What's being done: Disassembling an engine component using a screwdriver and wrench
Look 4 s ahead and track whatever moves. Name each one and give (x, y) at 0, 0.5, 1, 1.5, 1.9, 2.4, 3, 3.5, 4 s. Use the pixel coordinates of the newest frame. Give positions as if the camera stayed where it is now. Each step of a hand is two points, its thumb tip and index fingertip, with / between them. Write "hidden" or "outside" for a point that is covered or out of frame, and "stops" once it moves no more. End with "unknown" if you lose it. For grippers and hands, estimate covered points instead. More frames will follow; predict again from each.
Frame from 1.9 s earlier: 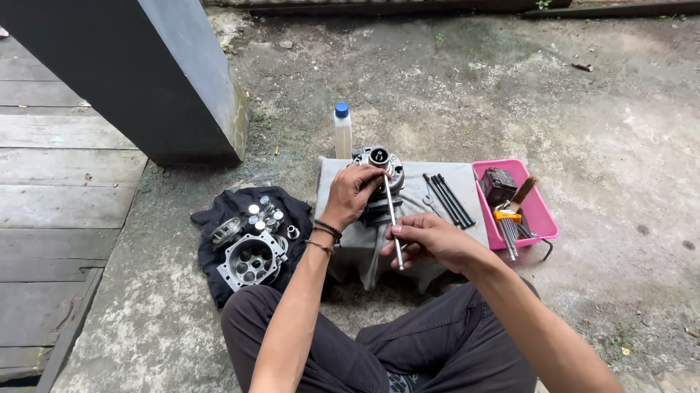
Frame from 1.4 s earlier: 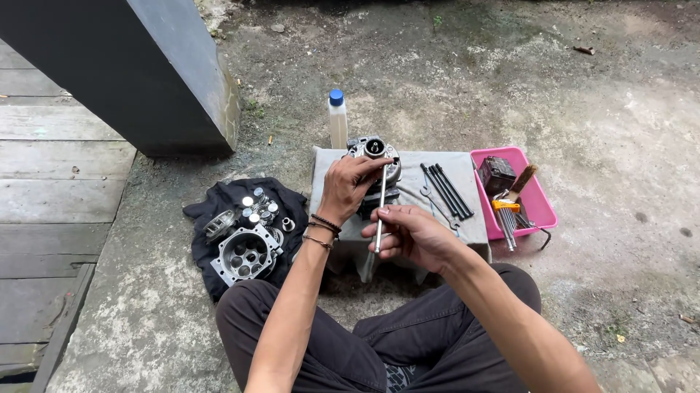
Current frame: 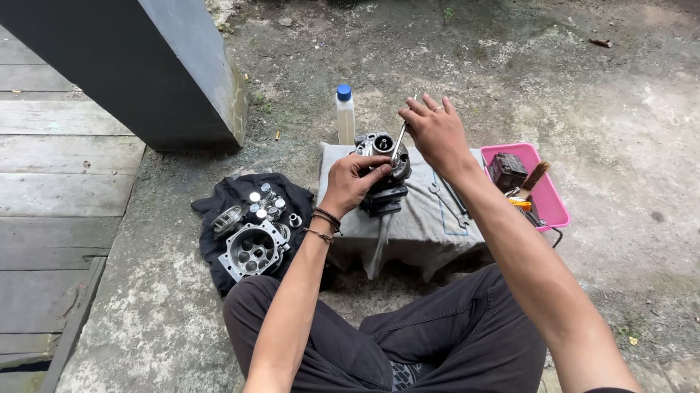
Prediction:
large silver hex key: (401, 133) (427, 161) (399, 207) (397, 216) (421, 149) (398, 129) (424, 180) (407, 207) (369, 208)
right hand: (406, 126)/(401, 112) (447, 171)/(453, 166) (402, 219)/(395, 213) (396, 231)/(391, 227) (440, 151)/(436, 125) (400, 114)/(396, 104) (445, 202)/(441, 204) (410, 222)/(405, 223) (359, 224)/(356, 221)

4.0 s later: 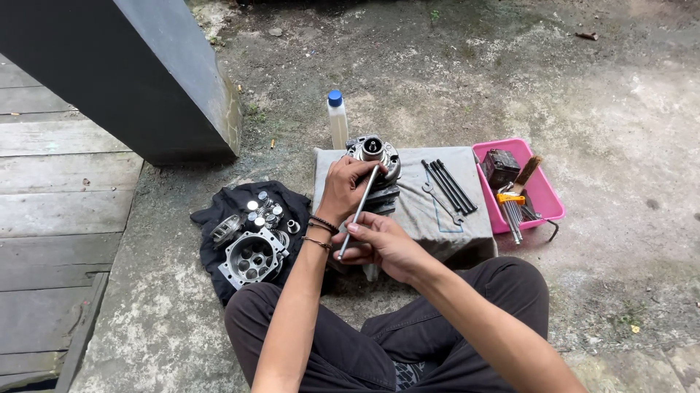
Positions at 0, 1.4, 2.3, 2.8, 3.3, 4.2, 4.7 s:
large silver hex key: (360, 210) (340, 197) (419, 161) (390, 130) (413, 185) (385, 213) (423, 162)
left hand: (375, 173)/(383, 165) (376, 167)/(384, 165) (382, 170)/(382, 165) (380, 159)/(381, 155) (377, 168)/(381, 160) (375, 172)/(383, 165) (373, 174)/(376, 158)
right hand: (351, 226)/(349, 223) (331, 204)/(329, 206) (444, 161)/(445, 154) (407, 111)/(404, 104) (438, 209)/(437, 215) (381, 236)/(382, 241) (454, 176)/(457, 178)

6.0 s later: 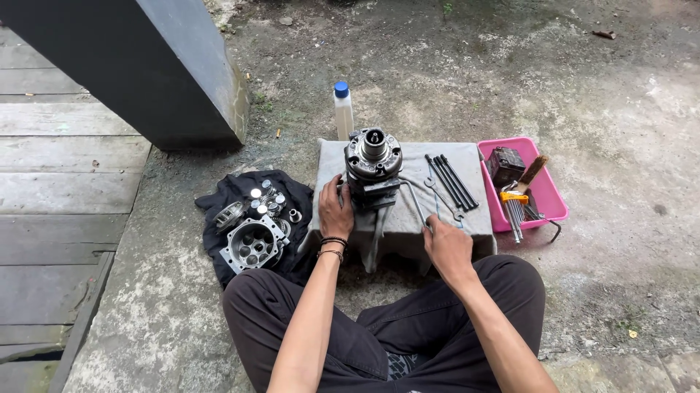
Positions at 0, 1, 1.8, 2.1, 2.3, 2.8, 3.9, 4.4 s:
long black bolt: hidden (385, 149) (478, 169) (456, 183) (451, 185) (445, 184) (451, 184) (451, 184)
right hand: (425, 229)/(430, 225) (389, 126)/(390, 120) (522, 175)/(523, 180) (487, 191)/(495, 193) (474, 198)/(480, 199) (453, 209)/(462, 209) (545, 203)/(541, 199) (535, 208)/(531, 212)

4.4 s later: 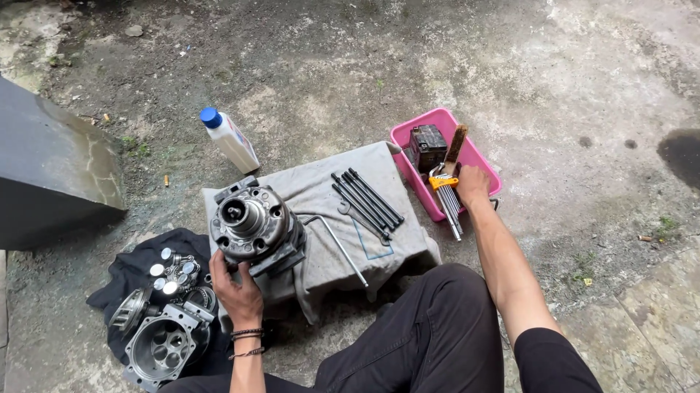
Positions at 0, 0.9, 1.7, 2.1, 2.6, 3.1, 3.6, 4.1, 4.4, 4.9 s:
black-handled screwdriver: hidden (468, 167) (382, 202) (348, 180) (342, 169) (316, 168) (320, 170) (348, 224) (346, 232) (356, 234)
round metal compressor housing: (249, 223) (249, 223) (249, 223) (260, 213) (262, 217) (259, 220) (258, 222) (257, 226) (257, 225) (255, 230)
left hand: (247, 258)/(231, 245) (240, 255)/(233, 242) (248, 245)/(211, 208) (277, 211)/(258, 191) (273, 213)/(262, 198) (271, 214)/(259, 197) (271, 218)/(258, 200) (268, 221)/(258, 200) (268, 220)/(257, 200) (362, 234)/(359, 207)
right hand: (468, 180)/(465, 185) (479, 171)/(481, 179) (389, 188)/(393, 194) (355, 160)/(366, 173) (343, 149)/(347, 155) (308, 153)/(314, 159) (313, 151)/(321, 156) (358, 208)/(360, 220) (356, 220)/(358, 232) (361, 223)/(357, 226)

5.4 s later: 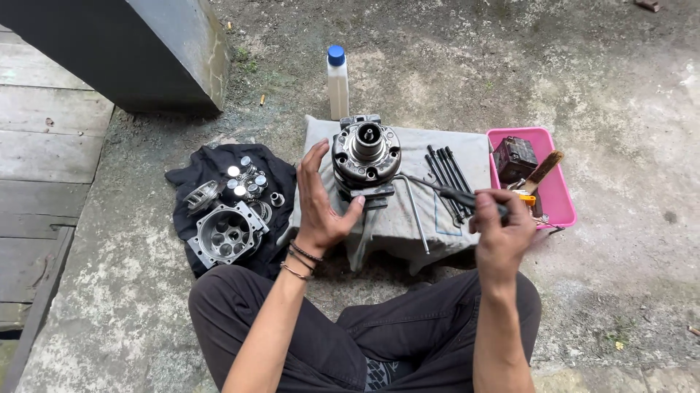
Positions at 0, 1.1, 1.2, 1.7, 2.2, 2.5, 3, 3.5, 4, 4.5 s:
black-handled screwdriver: (457, 196) (398, 218) (385, 206) (383, 207) (389, 207) (389, 209) (393, 204) (387, 206) (406, 207) (470, 183)
round metal compressor housing: (366, 152) (370, 141) (368, 141) (368, 140) (366, 138) stops
left hand: (362, 193)/(328, 144) (383, 192)/(349, 117) (381, 191)/(348, 117) (381, 188)/(347, 117) (379, 188)/(346, 114) (379, 188)/(346, 114) (379, 188)/(346, 114) (380, 185)/(347, 112) (380, 186)/(347, 113) (392, 169)/(341, 101)
right hand: (479, 193)/(478, 194) (406, 229)/(398, 219) (389, 209)/(380, 199) (384, 218)/(381, 200) (392, 219)/(393, 197) (390, 225)/(393, 203) (395, 217)/(397, 195) (387, 221)/(392, 195) (409, 222)/(407, 198) (472, 193)/(473, 182)

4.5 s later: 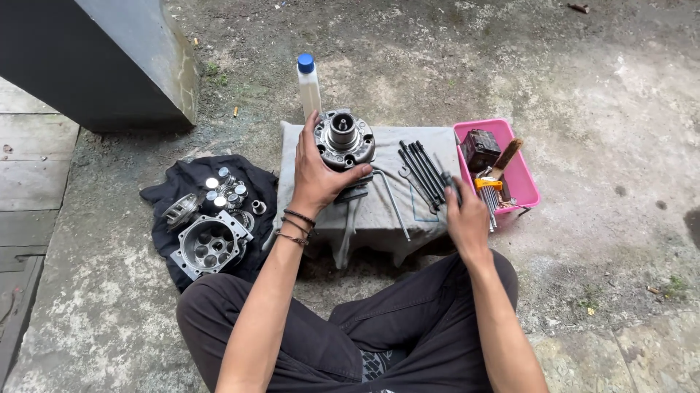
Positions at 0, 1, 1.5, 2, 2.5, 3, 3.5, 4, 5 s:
black-handled screwdriver: (447, 180) (498, 179) (496, 182) (493, 180) (489, 179) (488, 185) stops
left hand: (373, 172)/(318, 111) (377, 161)/(327, 111) (378, 162)/(327, 114) (377, 161)/(328, 116) (377, 160)/(328, 116) (378, 161)/(329, 117) (376, 159)/(329, 116) (374, 161)/(330, 118) (346, 142)/(329, 115)
right hand: (450, 189)/(449, 179) (494, 186)/(500, 185) (491, 188)/(502, 183) (486, 190)/(499, 186) (480, 188)/(496, 185) (433, 190)/(434, 181) (423, 194)/(427, 187) (423, 194)/(426, 189) (370, 128)/(363, 116)

